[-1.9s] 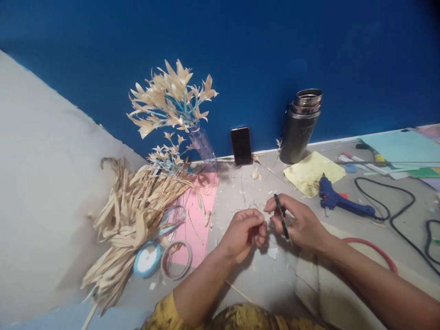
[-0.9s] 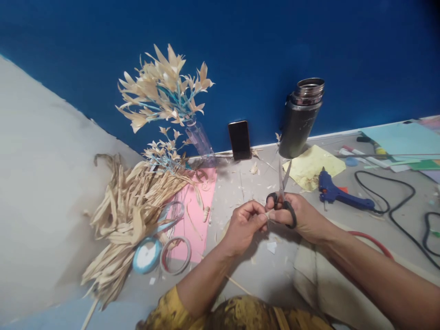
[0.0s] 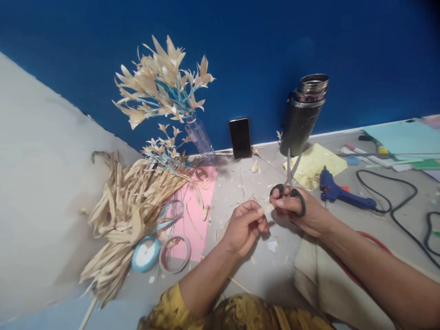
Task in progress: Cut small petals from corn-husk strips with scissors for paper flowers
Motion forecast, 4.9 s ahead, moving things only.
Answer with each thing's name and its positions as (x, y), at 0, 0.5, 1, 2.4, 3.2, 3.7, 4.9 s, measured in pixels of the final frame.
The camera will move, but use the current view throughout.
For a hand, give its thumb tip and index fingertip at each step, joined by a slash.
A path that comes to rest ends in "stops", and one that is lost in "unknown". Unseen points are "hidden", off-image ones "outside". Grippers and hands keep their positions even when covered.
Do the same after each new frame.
black-handled scissors: (289, 185) (280, 202) (282, 201) (283, 193) (279, 203) (284, 200) (287, 188)
small corn-husk piece: (268, 209) (266, 213) (267, 208) (264, 210) (266, 222) (269, 221) (259, 208)
left hand: (266, 211)/(260, 217) (265, 212)/(263, 219) (262, 216)/(263, 227) (259, 215)/(266, 210) (261, 214)/(265, 220) (264, 221)/(265, 219) (262, 213)/(257, 214)
right hand: (274, 202)/(274, 200) (270, 211)/(270, 208) (277, 208)/(270, 199) (267, 213)/(270, 205) (267, 225)/(271, 216) (271, 224)/(275, 214) (268, 204)/(272, 203)

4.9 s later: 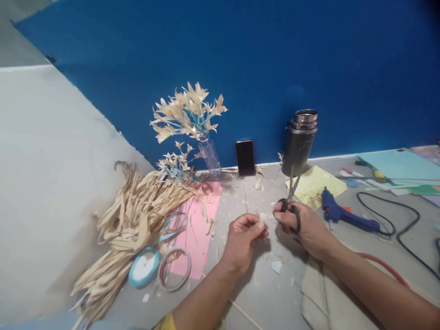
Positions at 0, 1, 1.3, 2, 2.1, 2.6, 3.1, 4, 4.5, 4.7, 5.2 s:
black-handled scissors: (289, 201) (264, 228) (264, 227) (284, 213) (277, 214) (269, 237) (270, 238) (271, 240) (273, 233) (276, 215) (284, 216)
small corn-husk piece: (263, 219) (252, 211) (252, 210) (264, 226) (259, 222) (250, 222) (249, 223) (248, 224) (253, 219) (255, 221) (269, 234)
left hand: (266, 224)/(261, 226) (255, 216)/(250, 218) (256, 217)/(252, 220) (264, 228)/(260, 227) (258, 225)/(255, 225) (248, 224)/(245, 224) (248, 224)/(245, 224) (247, 223)/(244, 222) (251, 220)/(247, 220) (254, 221)/(248, 221) (273, 234)/(268, 237)
right hand: (272, 215)/(276, 216) (255, 243)/(274, 258) (256, 242)/(277, 257) (267, 231)/(272, 225) (265, 233)/(271, 232) (267, 260)/(278, 267) (271, 260)/(281, 265) (273, 260)/(290, 264) (266, 250)/(289, 255) (266, 235)/(270, 233) (270, 232)/(273, 226)

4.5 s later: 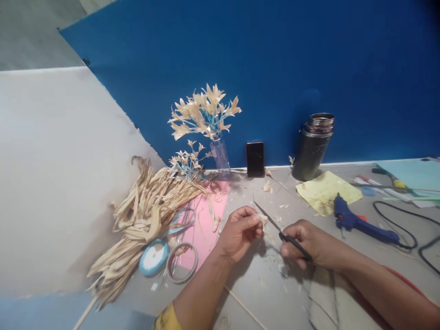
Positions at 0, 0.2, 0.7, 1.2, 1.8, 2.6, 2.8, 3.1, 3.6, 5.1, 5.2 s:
black-handled scissors: (282, 234) (286, 217) (294, 218) (276, 227) (293, 217) (273, 236) stops
small corn-husk piece: (263, 218) (264, 220) (278, 234) (259, 215) (275, 233) (258, 218) stops
left hand: (261, 219)/(256, 219) (263, 220)/(257, 220) (283, 235)/(277, 238) (263, 218)/(255, 219) (281, 235)/(272, 237) (262, 219)/(254, 222) (262, 218)/(254, 222) (262, 218)/(254, 222) (263, 224)/(257, 223) stops
right hand: (275, 250)/(298, 257) (275, 235)/(279, 233) (279, 233)/(282, 227) (266, 240)/(273, 247) (278, 230)/(280, 227) (268, 253)/(283, 264) (267, 254)/(284, 267) (266, 250)/(284, 261) (267, 252)/(285, 266) (272, 255)/(289, 268) (271, 255)/(290, 267)

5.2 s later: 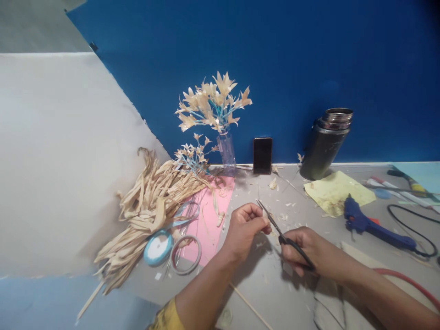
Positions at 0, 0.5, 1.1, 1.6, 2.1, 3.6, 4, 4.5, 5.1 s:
black-handled scissors: (282, 237) (304, 215) (303, 215) (281, 227) (280, 230) (292, 222) (280, 238) (281, 239) (304, 217)
small corn-husk piece: (265, 216) (281, 228) (285, 235) (269, 211) (271, 210) (275, 226) (264, 218) (263, 218) (282, 230)
left hand: (268, 222)/(262, 219) (288, 230)/(277, 228) (289, 236)/(283, 239) (268, 211)/(266, 213) (274, 215)/(269, 216) (272, 224)/(270, 224) (261, 218)/(258, 219) (261, 216)/(258, 218) (281, 226)/(280, 230)
right hand: (277, 253)/(297, 266) (283, 227)/(288, 223) (285, 232)/(289, 228) (275, 234)/(277, 255) (269, 241)/(280, 257) (278, 236)/(283, 237) (275, 257)/(289, 268) (278, 256)/(294, 269) (283, 232)/(286, 226)

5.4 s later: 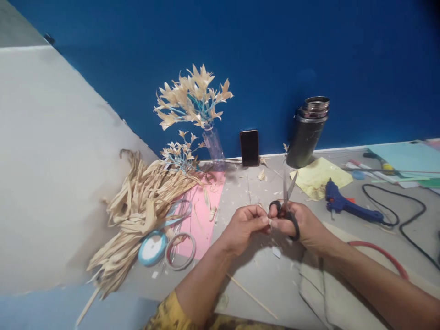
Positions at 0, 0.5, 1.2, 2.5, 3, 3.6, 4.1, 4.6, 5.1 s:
black-handled scissors: (285, 205) (292, 200) (291, 192) (291, 189) (279, 198) (287, 211) (290, 205) (284, 204) (286, 204)
small corn-husk piece: (270, 222) (270, 219) (262, 174) hidden hidden hidden hidden hidden hidden
wider corn-husk piece: hidden hidden hidden (245, 219) (246, 215) (275, 232) (270, 223) (265, 213) (266, 214)
left hand: (272, 220)/(267, 222) (263, 208)/(263, 215) (260, 176)/(260, 179) (239, 209)/(242, 208) (246, 213)/(246, 219) (278, 230)/(269, 232) (275, 231)/(271, 230) (277, 216)/(269, 221) (274, 218)/(270, 220)
right hand: (269, 224)/(273, 217) (270, 214)/(274, 209) (274, 203)/(279, 202) (282, 194)/(282, 201) (273, 211)/(273, 207) (276, 234)/(276, 223) (275, 224)/(276, 216) (271, 222)/(272, 211) (272, 226)/(275, 213)

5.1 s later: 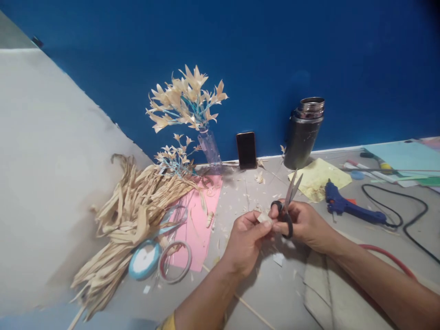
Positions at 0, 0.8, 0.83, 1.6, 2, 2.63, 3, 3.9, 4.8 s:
black-handled scissors: (285, 207) (269, 220) (268, 221) (264, 222) (263, 222) (264, 229) (265, 232) (270, 233) (292, 212)
wider corn-husk piece: (265, 219) (250, 206) (249, 206) (246, 205) (247, 207) (244, 211) (241, 208) (239, 214) (269, 231)
left hand: (274, 223)/(269, 225) (251, 206)/(245, 212) (250, 206)/(244, 213) (252, 211)/(243, 215) (252, 212)/(243, 216) (250, 219)/(246, 219) (247, 217)/(243, 223) (247, 221)/(243, 224) (270, 230)/(266, 235)
right hand: (271, 231)/(274, 217) (264, 230)/(263, 234) (264, 233)/(263, 238) (261, 232)/(259, 245) (255, 235)/(271, 251) (261, 243)/(267, 252) (262, 253)/(276, 259) (264, 250)/(283, 252) (272, 234)/(276, 229)

